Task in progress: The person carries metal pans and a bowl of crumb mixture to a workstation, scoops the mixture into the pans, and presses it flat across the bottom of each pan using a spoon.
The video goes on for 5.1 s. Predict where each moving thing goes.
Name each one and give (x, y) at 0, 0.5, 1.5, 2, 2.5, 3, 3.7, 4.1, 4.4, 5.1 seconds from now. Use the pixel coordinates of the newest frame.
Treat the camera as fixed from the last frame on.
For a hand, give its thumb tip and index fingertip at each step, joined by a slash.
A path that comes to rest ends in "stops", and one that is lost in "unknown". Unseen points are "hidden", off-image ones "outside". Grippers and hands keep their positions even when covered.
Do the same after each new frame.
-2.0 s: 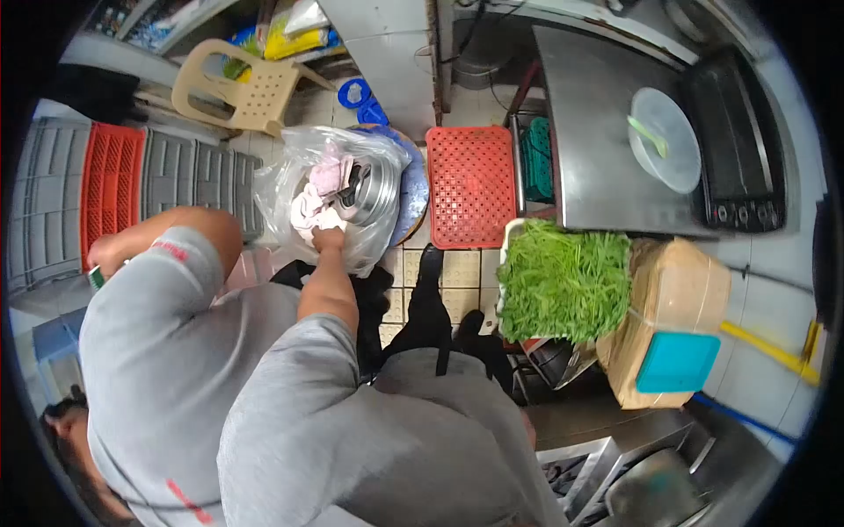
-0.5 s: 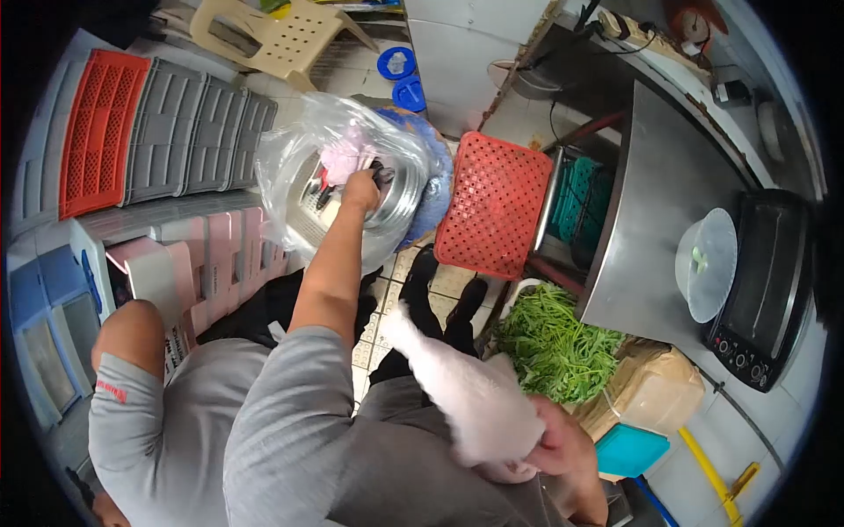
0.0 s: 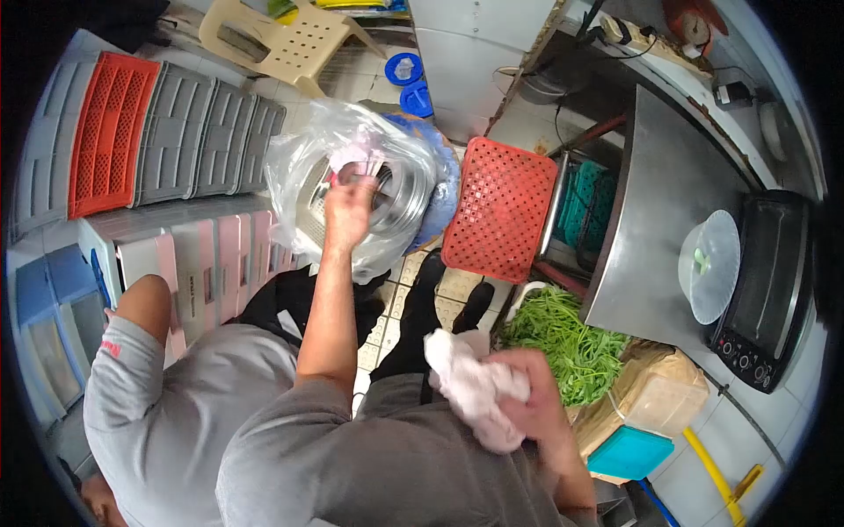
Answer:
pale pink towel: (476, 389) (480, 402) (492, 404) (491, 411) (489, 417) (485, 417) (472, 417) (468, 416) (472, 417) (479, 410)
large metal spoon: hidden (525, 325) (549, 329) (548, 337) (545, 345) (542, 346) (524, 338) (521, 337) (530, 340) (538, 335)
round metal pan with ring bottom: hidden hidden (372, 183) (368, 175) (370, 177) (361, 195) (370, 187) (370, 196) (363, 189) (357, 193)
left hand: (370, 183)/(372, 196) (405, 206)/(385, 187) (380, 213)/(373, 201) (403, 206)/(379, 202) (402, 210)/(384, 202) (380, 191)/(365, 183) (394, 222)/(381, 209) (403, 229)/(388, 203) (399, 217)/(376, 197) (383, 216)/(360, 189)
right hand: (493, 395)/(492, 370) (486, 373)/(481, 375) (505, 377)/(496, 379) (504, 384)/(496, 387) (503, 391)/(496, 394) (497, 392)/(490, 397) (480, 389)/(475, 394) (479, 388)/(473, 393) (484, 390)/(477, 394) (493, 382)/(486, 389)

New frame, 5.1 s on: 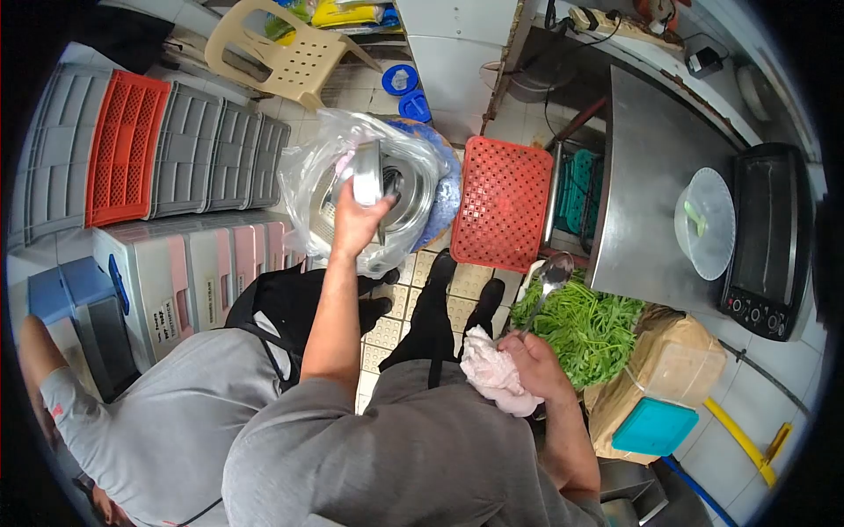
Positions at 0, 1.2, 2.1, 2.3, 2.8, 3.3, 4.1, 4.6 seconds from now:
pale pink towel: (496, 373) (539, 397) (545, 396) (548, 398) (546, 398) (547, 396) (491, 389) (428, 382)
large metal spoon: (545, 292) (592, 298) (588, 293) (592, 296) (590, 296) (591, 297) (563, 286) (517, 261)
round metal pan with ring bottom: (368, 177) (505, 319) (505, 320) (509, 321) (509, 321) (516, 311) (477, 297) (446, 292)
stack of metal ring pans: (407, 192) (407, 192) (384, 173) (384, 172) (386, 173) (395, 187) stops
brown paper tray with paper bowl: hidden hidden (353, 221) (353, 221) (353, 221) (353, 221) (353, 221) (372, 229)
left hand: (392, 195)/(370, 175) (368, 222)/(369, 222) (402, 211)/(389, 207) (401, 210)/(387, 207) (397, 211)/(391, 213) (392, 249)/(395, 235) (319, 223)/(320, 215) (344, 203)/(347, 214)
right hand: (507, 342)/(501, 351) (550, 356)/(541, 346) (551, 352)/(542, 344) (553, 354)/(545, 346) (553, 354)/(545, 345) (556, 348)/(549, 344) (509, 342)/(506, 326) (451, 326)/(462, 313)

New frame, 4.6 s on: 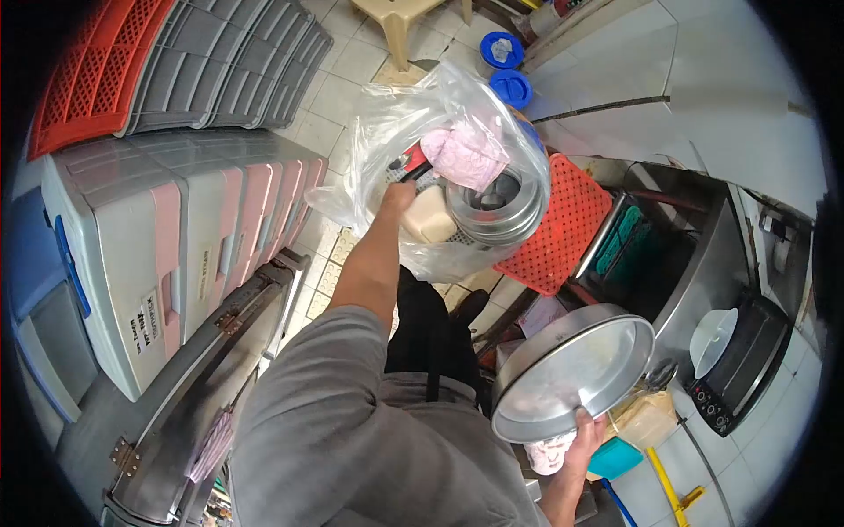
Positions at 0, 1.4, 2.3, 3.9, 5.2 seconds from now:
pale pink towel: (549, 453) (528, 480) outside (240, 515) (230, 506)
large metal spoon: (650, 383) hidden (241, 520) (227, 515) (216, 500)
round metal pan with ring bottom: (572, 374) (421, 484) (278, 524) (241, 516) (217, 498)
brown paper tray with paper bowl: (429, 216) (317, 441) hidden (317, 518) (203, 508)
left hand: (414, 180)/(406, 190) (299, 458)/(308, 455) (280, 496)/(278, 493) (314, 521)/(316, 520) (205, 514)/(204, 513)
right hand: (581, 413)/(583, 397) (503, 477)/(493, 463) (264, 526)/(266, 521) (235, 517)/(235, 513) (220, 504)/(224, 501)

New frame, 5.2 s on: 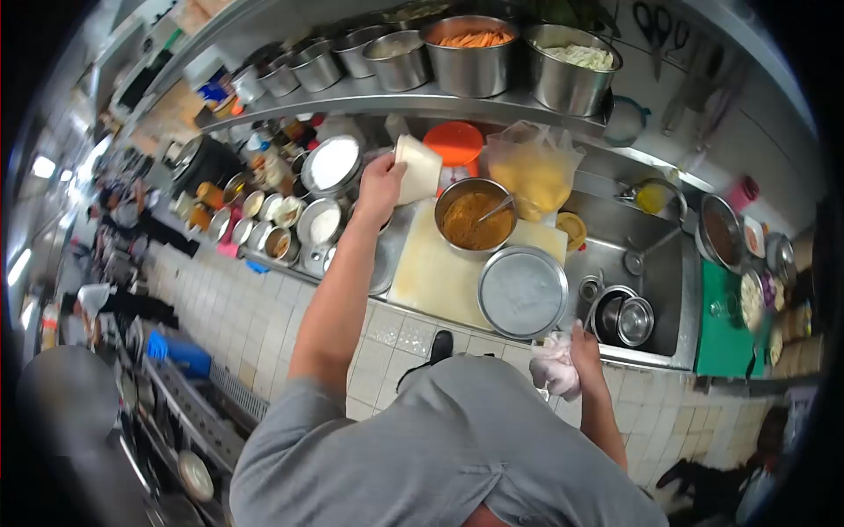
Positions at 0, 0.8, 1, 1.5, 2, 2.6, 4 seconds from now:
pale pink towel: (555, 365) (504, 410) (497, 395) (493, 355) (476, 340) (395, 331) (405, 448)
large metal spoon: (578, 306) (589, 383) (581, 355) (568, 304) (459, 316) (344, 321) (343, 466)
brown paper tray with paper bowl: (417, 170) (403, 190) (407, 247) (411, 225) stops
left hand: (405, 165)/(411, 166) (384, 214)/(401, 208) (389, 267)/(400, 265) (429, 299)/(438, 285) (468, 322)/(486, 313) (347, 326)/(359, 315) (360, 472)/(365, 453)
right hand: (576, 321)/(570, 338) (556, 391)/(536, 404) (548, 371)/(530, 385) (532, 324)/(518, 336) (480, 317)/(485, 319) (497, 137)/(494, 127) (468, 138)/(462, 135)

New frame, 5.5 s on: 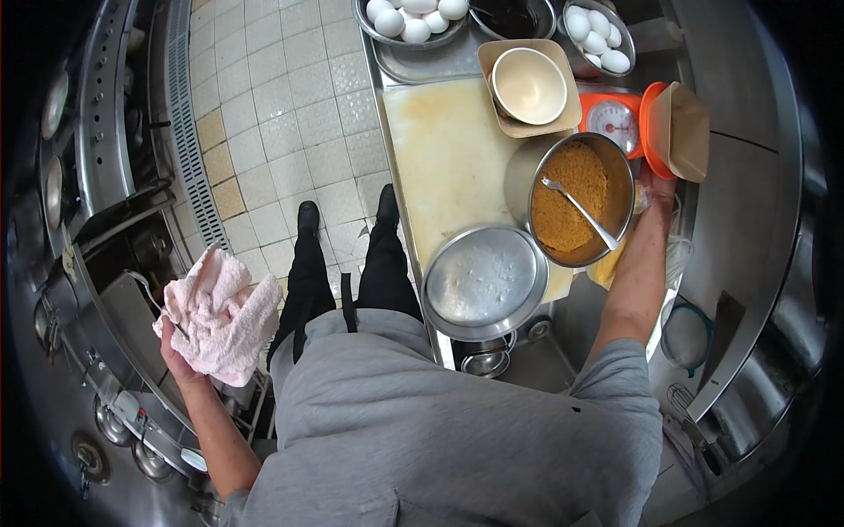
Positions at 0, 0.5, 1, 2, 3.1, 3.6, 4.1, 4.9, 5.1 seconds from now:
pale pink towel: (220, 316) (215, 310) (212, 298) (183, 101) (327, 170) (360, 210) (360, 204) (353, 304) (374, 218)
large metal spoon: (149, 292) (142, 286) (130, 274) (109, 33) hidden hidden hidden (523, 342) (549, 397)
brown paper tray with paper bowl: (529, 87) (529, 87) (529, 87) (529, 87) outside outside hidden hidden hidden
left hand: (163, 315)/(184, 287) (157, 312)/(179, 285) (150, 304)/(170, 273) (105, 86)/(140, 62) (292, 139)/(321, 140) (350, 234)/(417, 210) (340, 201)/(365, 191) (413, 333)/(430, 316) (454, 212)/(462, 215)
right hand: (668, 147)/(660, 132) (666, 148)/(661, 134) (656, 154)/(648, 142) (462, 139)/(510, 136) outside outside outside (492, 323)/(492, 277) (528, 351)/(531, 326)

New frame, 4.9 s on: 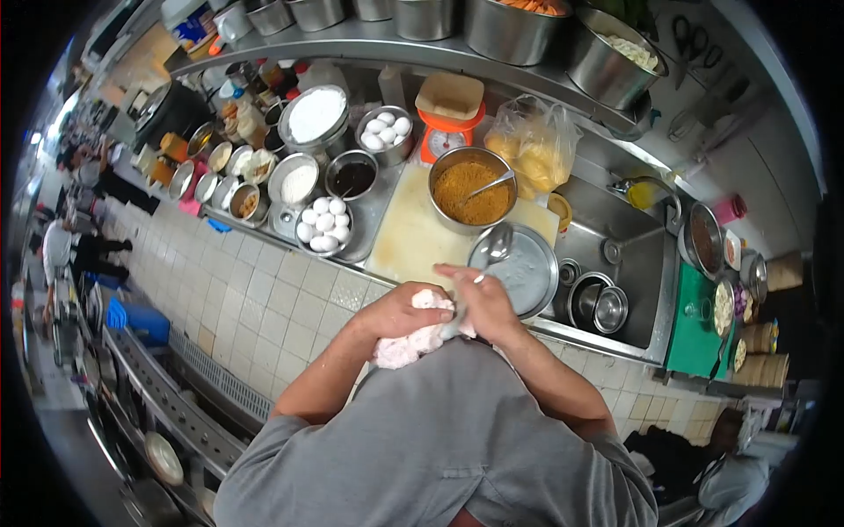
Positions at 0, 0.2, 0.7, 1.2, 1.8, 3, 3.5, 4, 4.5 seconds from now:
pale pink towel: (413, 333) (384, 298) (413, 320) (365, 351) (251, 389) stops
large metal spoon: (489, 261) (546, 258) (559, 268) (376, 375) (568, 255) (551, 297) (563, 331) (573, 296) (501, 199)
round metal pan: hidden hidden hidden hidden hidden (477, 302) (384, 287) (393, 276) (395, 274)
flat metal pan base disc: hidden hidden hidden hidden hidden (483, 303) (516, 303) (511, 280) (511, 280)
left hand: (444, 315)/(447, 304) (387, 263)/(399, 262) (430, 270)/(439, 279) (470, 239)/(474, 259) (470, 272)/(460, 266) (441, 315)/(450, 290) (354, 299)/(360, 284) (351, 277)/(368, 276) (337, 289)/(356, 289)
right hand: (458, 273)/(442, 263) (498, 260)/(485, 253) (502, 255)/(499, 251) (418, 402)/(403, 394) (554, 276)/(561, 277) (518, 316)/(529, 306) (530, 328)/(539, 324) (550, 300)/(551, 297) (480, 212)/(478, 215)

